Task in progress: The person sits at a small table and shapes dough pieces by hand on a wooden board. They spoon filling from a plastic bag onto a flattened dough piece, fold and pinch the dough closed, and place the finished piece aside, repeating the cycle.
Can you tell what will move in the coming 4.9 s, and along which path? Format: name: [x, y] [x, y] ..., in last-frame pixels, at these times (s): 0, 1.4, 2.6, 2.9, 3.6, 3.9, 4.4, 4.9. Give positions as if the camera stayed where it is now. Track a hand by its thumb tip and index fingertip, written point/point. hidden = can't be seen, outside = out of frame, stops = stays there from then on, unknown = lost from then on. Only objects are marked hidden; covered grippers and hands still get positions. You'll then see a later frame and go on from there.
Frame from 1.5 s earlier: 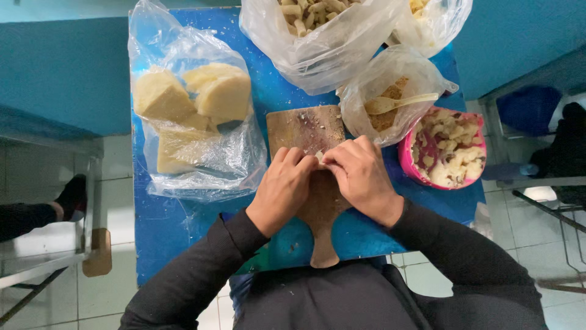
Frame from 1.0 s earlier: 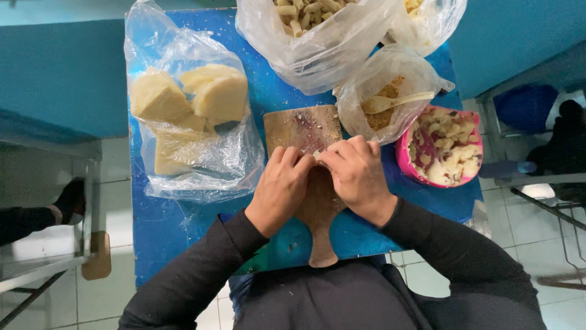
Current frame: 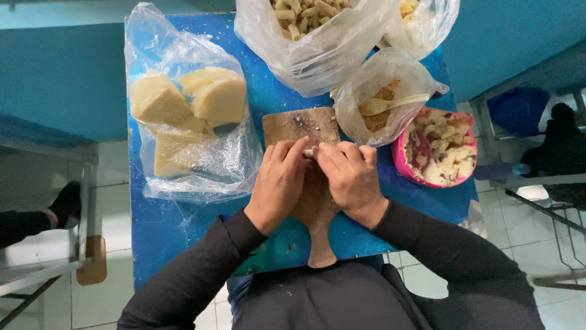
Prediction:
small rolled dough piece: [309, 152] [318, 162] hidden hidden hidden hidden hidden hidden
thin stack of triangular dough wrappers: hidden hidden hidden hidden [200, 137] [192, 153] [324, 190] [327, 176]
left hand: [304, 164]/[306, 139] [314, 170]/[310, 135] [290, 25]/outside [255, 199]/[240, 198] [188, 145]/[180, 142] [175, 152]/[171, 150] [309, 198]/[312, 181] [305, 187]/[306, 169]
right hand: [324, 167]/[315, 148] [323, 169]/[323, 156] [320, 173]/[327, 155] [316, 188]/[321, 168] [317, 184]/[318, 163] [319, 182]/[319, 162] [335, 172]/[307, 178] [335, 167]/[317, 160]

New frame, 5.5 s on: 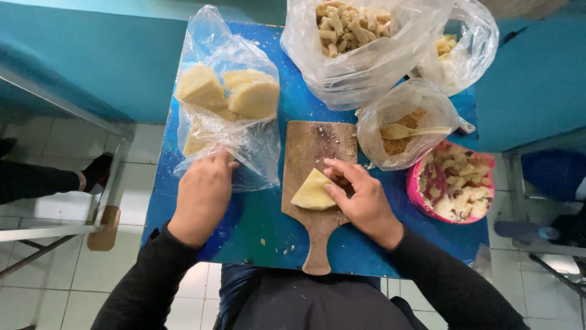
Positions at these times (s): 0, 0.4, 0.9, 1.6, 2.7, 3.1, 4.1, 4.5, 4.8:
thin stack of triangular dough wrappers: [314, 192] [314, 193] [333, 197] stops
left hand: [234, 164]/[225, 160] [280, 228]/[281, 208] [313, 210]/[323, 185] [316, 198]/[325, 183] [314, 195]/[310, 190] [313, 196]/[307, 190] [312, 194]/[309, 191] stops
right hand: [328, 188]/[326, 163] [402, 196]/[428, 170] [396, 203]/[422, 189] [407, 203]/[422, 190] [363, 192]/[332, 172] [368, 196]/[338, 171] [356, 231]/[321, 216] [388, 217]/[369, 202] [419, 146]/[428, 133]

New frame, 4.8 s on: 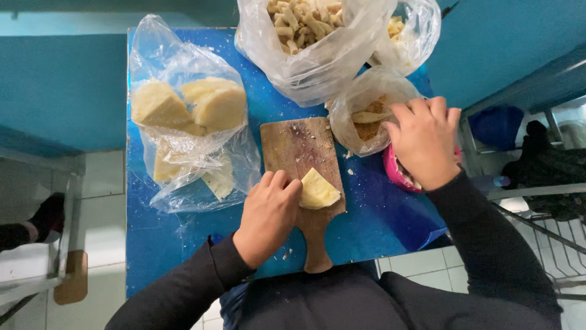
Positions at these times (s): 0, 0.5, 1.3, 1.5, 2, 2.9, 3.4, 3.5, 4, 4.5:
cream plastic spoon: [377, 116] [379, 116] [372, 153] [347, 177] [355, 169] [368, 123] stops
left hand: [297, 196]/[295, 194] [297, 206]/[302, 192] [299, 191]/[301, 183] [299, 191]/[300, 183] [304, 192]/[302, 180] [308, 202]/[317, 190] [306, 213]/[315, 199] [307, 213]/[314, 201] [305, 213]/[316, 196] [304, 214]/[320, 198]
right hand: [387, 125]/[393, 112] [385, 123]/[394, 114] [401, 148]/[393, 147] [371, 175]/[365, 169] [384, 187]/[375, 176] [344, 205]/[338, 195] [342, 199]/[337, 192] [338, 198]/[331, 188] [327, 197]/[331, 188] [327, 196]/[333, 189]

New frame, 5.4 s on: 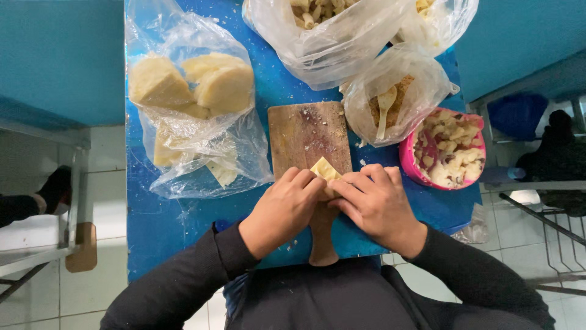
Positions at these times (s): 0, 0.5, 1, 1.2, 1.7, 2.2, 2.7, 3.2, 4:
single yellow dough wrapper: [325, 173] [324, 170] [323, 171] [324, 169] [324, 167] [325, 164] [324, 163] [324, 163] [323, 158]
left hand: [311, 202]/[319, 190] [318, 198]/[320, 184] [320, 188]/[319, 184] [318, 185]/[319, 180] [319, 188]/[318, 182] [316, 174]/[321, 172] [310, 174]/[317, 170] [310, 180]/[316, 174] [310, 172]/[318, 161]
right hand: [337, 204]/[332, 185] [336, 197]/[330, 181] [333, 186]/[333, 182] [334, 183]/[337, 179] [338, 183]/[333, 177] [336, 172]/[333, 166] [334, 168]/[333, 166] [338, 174]/[328, 167] [338, 171]/[325, 158]

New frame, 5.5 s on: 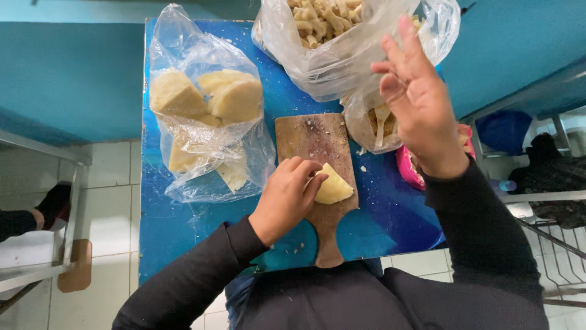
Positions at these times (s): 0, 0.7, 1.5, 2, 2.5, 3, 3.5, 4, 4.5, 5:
left hand: [324, 177]/[320, 169] [312, 191]/[305, 184] [312, 192]/[303, 179] [313, 192]/[304, 189] [313, 192]/[307, 189] [305, 183]/[302, 185] [306, 178]/[297, 189] [309, 192]/[300, 189] stops
right hand: [382, 78]/[407, 20] [430, 175]/[411, 171] [368, 190]/[334, 175] [361, 181]/[329, 159] [360, 195]/[324, 172] [356, 209]/[319, 186] [349, 213]/[312, 200] [368, 203]/[335, 185] [359, 202]/[344, 190] [359, 204]/[351, 175]

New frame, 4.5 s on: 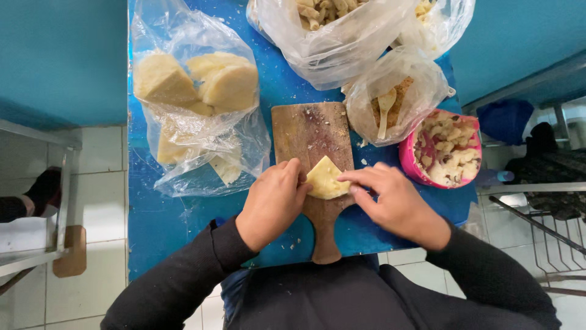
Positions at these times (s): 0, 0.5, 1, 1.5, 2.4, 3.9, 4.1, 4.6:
cream plastic spoon: [385, 110] [385, 110] [385, 110] [385, 110] [381, 111] [355, 173] stops
left hand: [308, 186]/[298, 179] [307, 187]/[298, 180] [306, 186]/[302, 182] [307, 185]/[302, 181] [312, 182]/[311, 173] [310, 181]/[309, 167] stops
right hand: [358, 195]/[342, 181] [357, 197]/[350, 167] [327, 203]/[327, 170] [345, 212]/[350, 184] [376, 130]/[390, 134] [386, 178]/[381, 168] [380, 184]/[375, 174] [384, 176]/[381, 168]

